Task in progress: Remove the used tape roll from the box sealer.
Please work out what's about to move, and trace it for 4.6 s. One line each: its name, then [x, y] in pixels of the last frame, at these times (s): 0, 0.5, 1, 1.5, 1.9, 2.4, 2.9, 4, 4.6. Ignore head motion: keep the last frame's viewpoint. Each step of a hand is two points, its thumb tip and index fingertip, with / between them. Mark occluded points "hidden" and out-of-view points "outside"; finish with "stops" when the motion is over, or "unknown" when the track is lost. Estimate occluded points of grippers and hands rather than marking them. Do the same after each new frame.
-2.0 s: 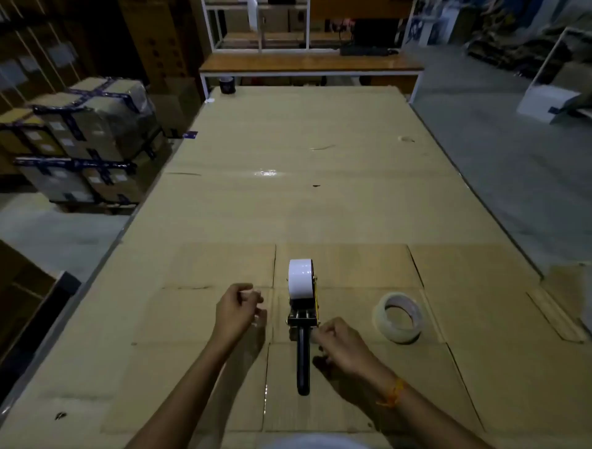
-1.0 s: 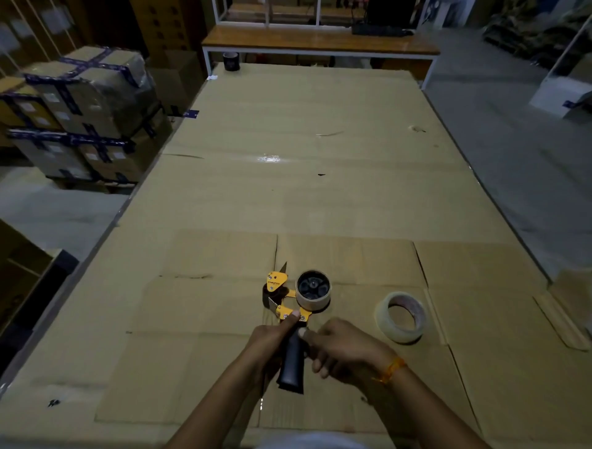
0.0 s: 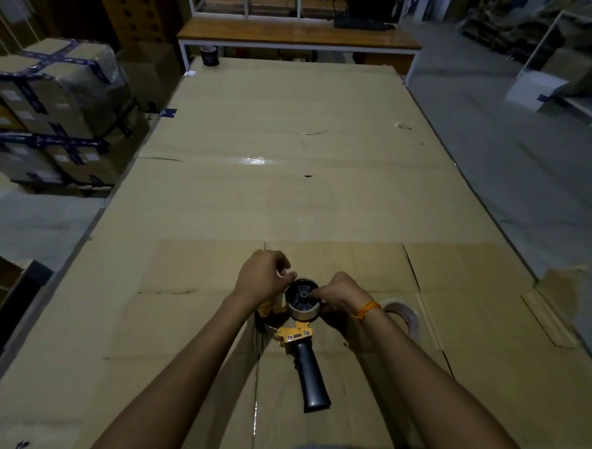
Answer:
yellow and black tape dispenser: [294, 332] [295, 333] [295, 333] [296, 334] [287, 327] [281, 333] [281, 334] [288, 323] [274, 332]
empty white tape core: [302, 300] [303, 299] [304, 297] [313, 297] [298, 285] [292, 285] [295, 287] [266, 265] [303, 281]
left hand: [295, 273]/[287, 269] [297, 289]/[288, 292] [294, 290]/[286, 289] [311, 318]/[313, 281] [304, 305]/[306, 268] [308, 301]/[299, 271] [308, 306]/[300, 272] [282, 279]/[257, 260] [324, 296]/[298, 257]
right hand: [310, 300]/[323, 297] [311, 296]/[325, 292] [312, 291]/[322, 292] [307, 323]/[313, 289] [293, 308]/[301, 272] [288, 304]/[293, 273] [291, 303]/[300, 275] [299, 310]/[304, 278] [300, 322]/[326, 262]

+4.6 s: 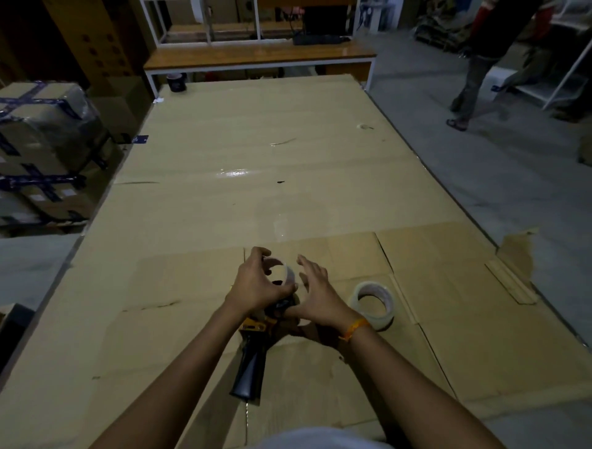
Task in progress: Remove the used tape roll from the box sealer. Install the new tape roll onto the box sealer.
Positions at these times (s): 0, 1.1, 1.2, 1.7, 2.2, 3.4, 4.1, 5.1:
empty white tape core: [280, 276] [341, 275] stops
full clear tape roll: [372, 305] [368, 302] [370, 303] [355, 293] [289, 291] [278, 302] stops
left hand: [298, 285]/[271, 253] [259, 324]/[253, 323] [261, 328]/[252, 327] [259, 341]/[243, 341] [259, 337]/[247, 354] [271, 344]/[259, 363] [270, 346]/[260, 361] [256, 344]/[243, 341]
right hand: [280, 314]/[300, 256] [348, 320]/[377, 276] [354, 321]/[379, 278] [338, 312]/[370, 265] [274, 311]/[293, 259] [286, 322]/[263, 278] [293, 318]/[286, 304] [266, 361]/[274, 369]

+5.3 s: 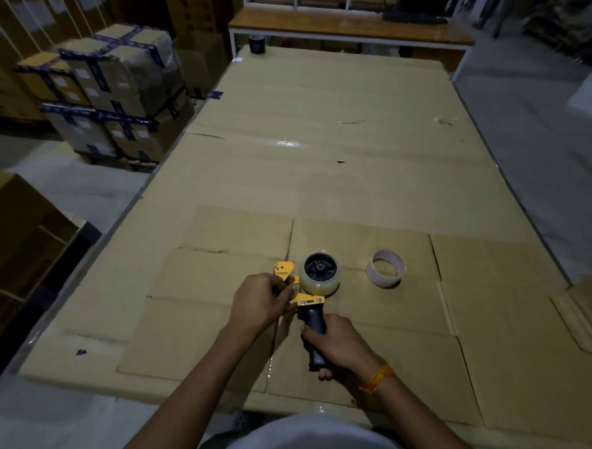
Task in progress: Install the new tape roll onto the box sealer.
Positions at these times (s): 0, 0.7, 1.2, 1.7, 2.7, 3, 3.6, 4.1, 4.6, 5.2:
yellow and black tape dispenser: [307, 300] [314, 301] [310, 302] [310, 303] [316, 300] [320, 298] stops
left hand: [297, 286]/[288, 294] [297, 286]/[290, 280] [296, 283]/[287, 286] [291, 301]/[283, 303] [265, 309]/[264, 308] [261, 304]/[261, 305] [267, 277]/[266, 276] [269, 268]/[264, 268] [265, 261]/[270, 257] [270, 259]/[273, 255]
right hand: [305, 329]/[311, 338] [306, 330]/[313, 337] [308, 331]/[314, 339] [313, 328]/[323, 327] [332, 320]/[341, 318] [339, 320]/[345, 315] [341, 315]/[347, 311] [341, 316]/[346, 308] [342, 315]/[346, 288] [317, 308]/[324, 291]

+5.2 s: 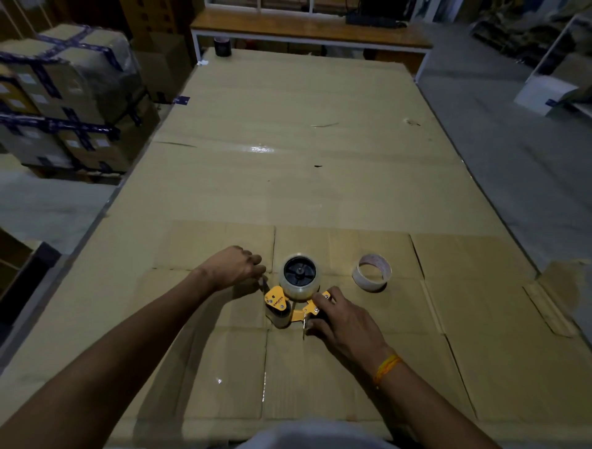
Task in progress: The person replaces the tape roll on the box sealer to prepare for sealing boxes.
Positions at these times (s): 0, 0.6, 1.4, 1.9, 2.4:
yellow and black tape dispenser: [312, 306] [310, 309] [309, 312] [300, 310] [308, 296]
full clear tape roll: [300, 276] [300, 277] [305, 280] [311, 281] [321, 268]
left hand: [254, 273]/[257, 267] [256, 269]/[247, 267] [226, 262]/[231, 275] [258, 318]/[262, 338] [272, 318]/[271, 336]
right hand: [308, 321]/[314, 303] [300, 318]/[316, 303] [306, 329]/[324, 323] [292, 330]/[298, 342] [299, 312]/[304, 326]

